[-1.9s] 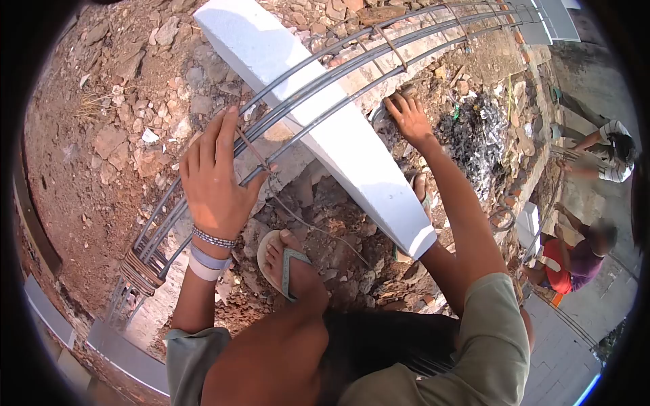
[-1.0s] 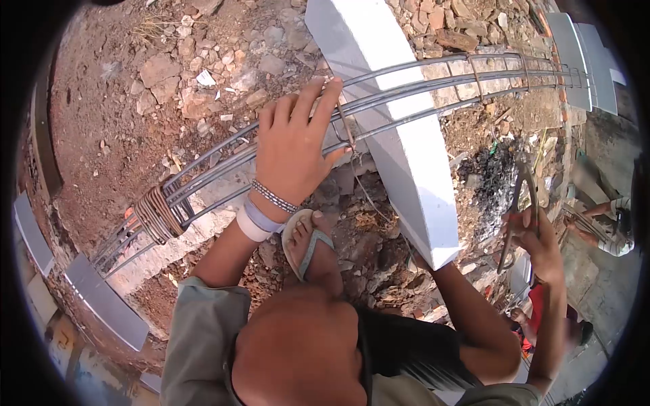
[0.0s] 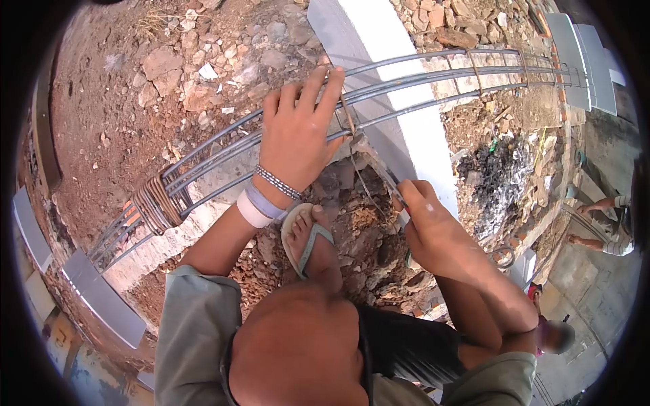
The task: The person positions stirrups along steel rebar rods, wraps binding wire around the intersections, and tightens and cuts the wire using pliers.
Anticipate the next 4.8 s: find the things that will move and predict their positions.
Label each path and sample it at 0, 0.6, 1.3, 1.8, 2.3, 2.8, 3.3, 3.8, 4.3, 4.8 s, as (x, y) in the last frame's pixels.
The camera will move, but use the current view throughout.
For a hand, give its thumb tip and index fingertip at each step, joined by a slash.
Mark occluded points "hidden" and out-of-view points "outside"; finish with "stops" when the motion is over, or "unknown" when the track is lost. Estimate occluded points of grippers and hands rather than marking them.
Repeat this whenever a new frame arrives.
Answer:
steel pliers with red marks: (387, 178) (381, 199) (385, 190) (370, 199) (405, 172) (414, 144) (415, 142) (388, 194) (407, 177) (419, 149)
thin binding wire: (366, 188) (403, 251) (407, 228) (355, 199) (369, 202) (412, 195) (414, 200) (428, 191) (419, 166) (436, 152)
left hand: (334, 136)/(342, 67) (333, 134)/(337, 69) (335, 136)/(336, 71) (331, 134)/(337, 73) (335, 136)/(335, 75) (331, 135)/(337, 74) (336, 136)/(338, 72) (337, 138)/(335, 74) stops
right hand: (416, 223)/(402, 195) (384, 207)/(383, 209) (378, 225)/(397, 195) (373, 216)/(362, 236) (427, 205)/(433, 163) (442, 156)/(441, 134) (439, 157)/(445, 137) (404, 210)/(393, 243) (419, 250)/(427, 219) (458, 166)/(453, 140)

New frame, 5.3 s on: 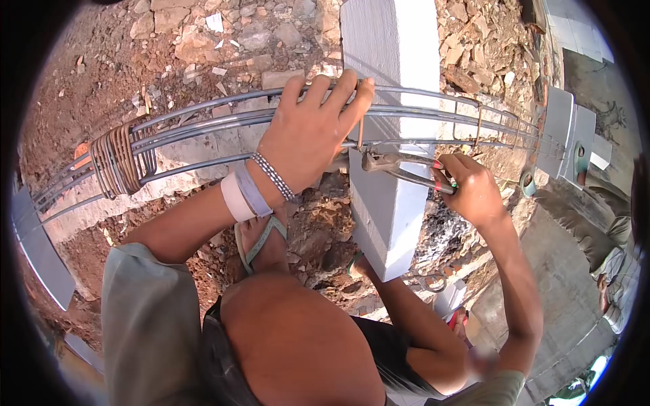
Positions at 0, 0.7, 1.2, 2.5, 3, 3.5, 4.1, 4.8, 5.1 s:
steel pliers with red marks: (409, 170) (408, 182) (408, 180) (411, 173) (371, 218) (400, 202) (354, 220) (392, 214) (396, 201)
thin binding wire: (420, 175) (423, 189) (425, 164) (416, 173) (356, 233) (389, 217) (380, 230) (412, 205) (412, 200)
left hand: (336, 139)/(371, 83) (339, 143)/(368, 82) (339, 144)/(368, 83) (340, 135)/(370, 82) (336, 133)/(370, 83) (341, 136)/(367, 79) (334, 121)/(369, 84) (335, 131)/(370, 88) (339, 142)/(370, 87)
right hand: (439, 175)/(445, 167) (452, 213)/(450, 193) (448, 211)/(454, 177) (438, 194)/(444, 177) (370, 264)/(371, 265) (416, 239)/(437, 207) (389, 256)/(368, 276) (395, 279)/(413, 254) (397, 245)/(425, 231)

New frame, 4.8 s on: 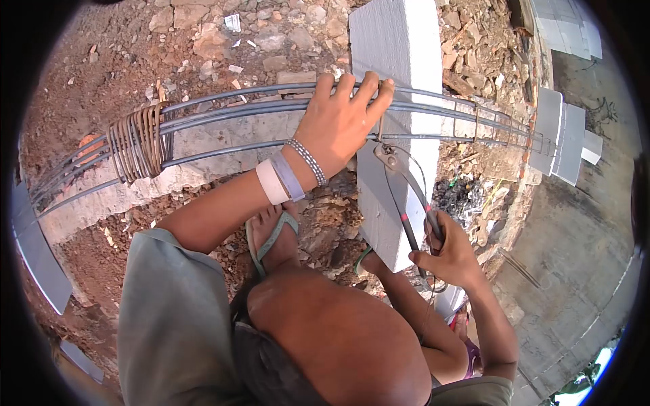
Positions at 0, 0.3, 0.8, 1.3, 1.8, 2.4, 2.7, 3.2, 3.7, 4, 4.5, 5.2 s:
steel pliers with red marks: (407, 195) (409, 186) (404, 196) (371, 215) (329, 204) (326, 189) (311, 189) (296, 177) (318, 171) stops
thin binding wire: (424, 188) (422, 186) (415, 266) (431, 291) (395, 282) (360, 270) (345, 265) (368, 223) (360, 229) (352, 216) (384, 205) (546, 183)
left hand: (355, 121)/(388, 82) (357, 132)/(388, 82) (355, 129)/(388, 81) (366, 134)/(401, 87) (330, 192)/(326, 194) (321, 180)/(319, 179) (305, 177)/(310, 182) (289, 160)/(291, 167) (358, 173)/(366, 176) (369, 180)/(368, 186) (392, 190)/(380, 187) (387, 91)/(379, 76)
right hand: (413, 258)/(427, 234) (410, 229)/(435, 214) (418, 233)/(403, 251) (381, 238)/(383, 249) (346, 226)/(326, 213) (355, 211)/(334, 215) (353, 221)/(336, 230) (389, 241)/(371, 244) (375, 241)/(360, 244) (350, 256)/(338, 252) (381, 220)/(365, 210) (553, 191)/(544, 179)

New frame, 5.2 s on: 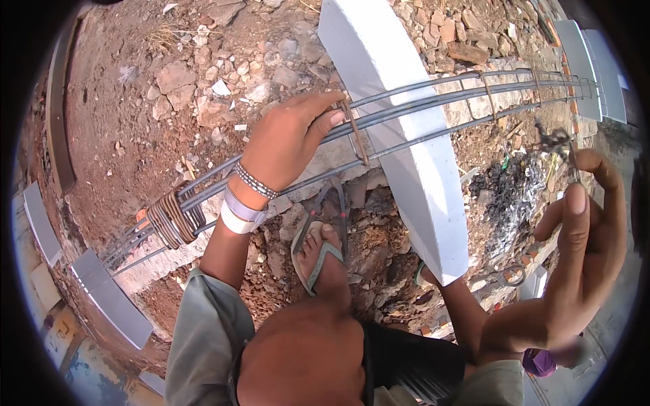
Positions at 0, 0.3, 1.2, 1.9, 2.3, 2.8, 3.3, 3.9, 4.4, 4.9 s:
thin binding wire: (571, 162) (429, 120) (403, 111) (375, 118) (462, 173) (353, 104) (348, 109) (352, 119) stops
left hand: (341, 114)/(337, 98) (355, 106)/(334, 105) (335, 175)/(307, 134) (335, 174)/(309, 132) (342, 156)/(304, 122) (320, 63)/(326, 85) (318, 77)/(321, 99) (328, 119)/(336, 106) (324, 125)/(323, 117) (330, 108)/(311, 97)
right hand: (582, 174)/(570, 154) (451, 131)/(459, 129) (421, 128)/(428, 127) (391, 129)/(394, 126) (373, 108)/(373, 98) (373, 107)/(377, 108) (365, 114)/(368, 116) (366, 135)/(374, 137) (371, 122)/(384, 127) (368, 119)/(380, 125)

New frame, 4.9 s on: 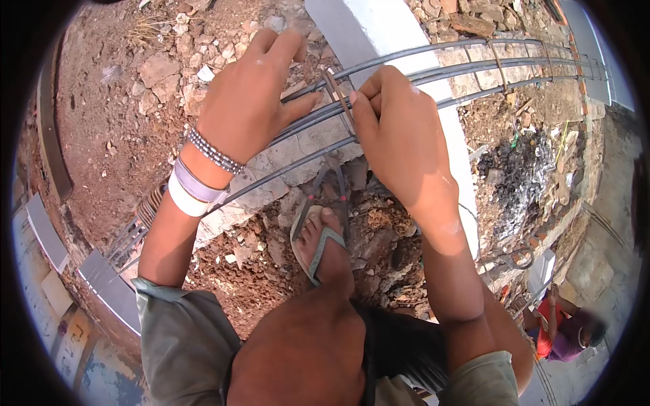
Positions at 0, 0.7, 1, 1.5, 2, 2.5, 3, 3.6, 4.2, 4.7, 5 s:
thin binding wire: (343, 96) (350, 92) (342, 90) (350, 94) (348, 92) (324, 73) (320, 69) (345, 83) (335, 79) (330, 74) (327, 67)
left hand: (314, 84)/(292, 73) (311, 73)/(315, 97) (307, 80)/(304, 104) (308, 93)/(319, 94) (310, 80)/(311, 90) (309, 80)/(313, 85) (307, 55)/(309, 48) (318, 46)/(320, 41) (324, 43)/(326, 39) (317, 41)/(319, 36) (322, 45)/(323, 39)
right hand: (359, 94)/(374, 100) (363, 99)/(377, 96) (353, 102)/(367, 105) (368, 107)/(381, 107) (363, 109)/(375, 106) (326, 90)/(326, 59) (332, 101)/(324, 75) (371, 124)/(372, 79) (367, 110)/(365, 93) (359, 103)/(345, 91) (370, 80)/(353, 73)

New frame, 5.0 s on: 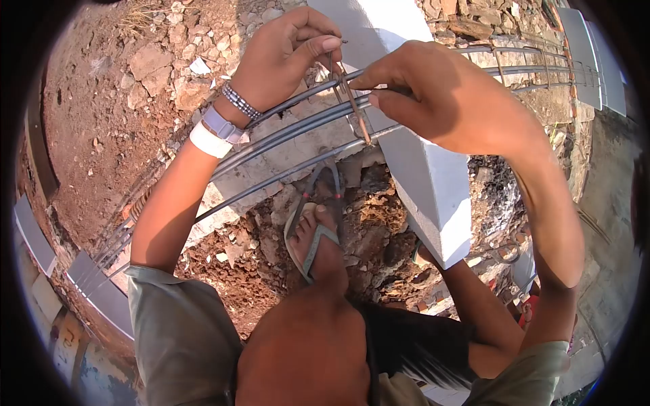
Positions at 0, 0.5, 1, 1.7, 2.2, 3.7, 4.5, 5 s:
steel pliers with red marks: (324, 187) (324, 187) (324, 187) (324, 187) (315, 193) (358, 7) (308, 17) (316, 14)
thin binding wire: (340, 67) (325, 35) (340, 41) (362, 51) (351, 57) (321, 23) (318, 34) (336, 11)
left hand: (335, 43)/(335, 37) (334, 63)/(346, 51) unknown
right hand: (387, 85)/(368, 75) (318, 28)/(305, 27) unknown

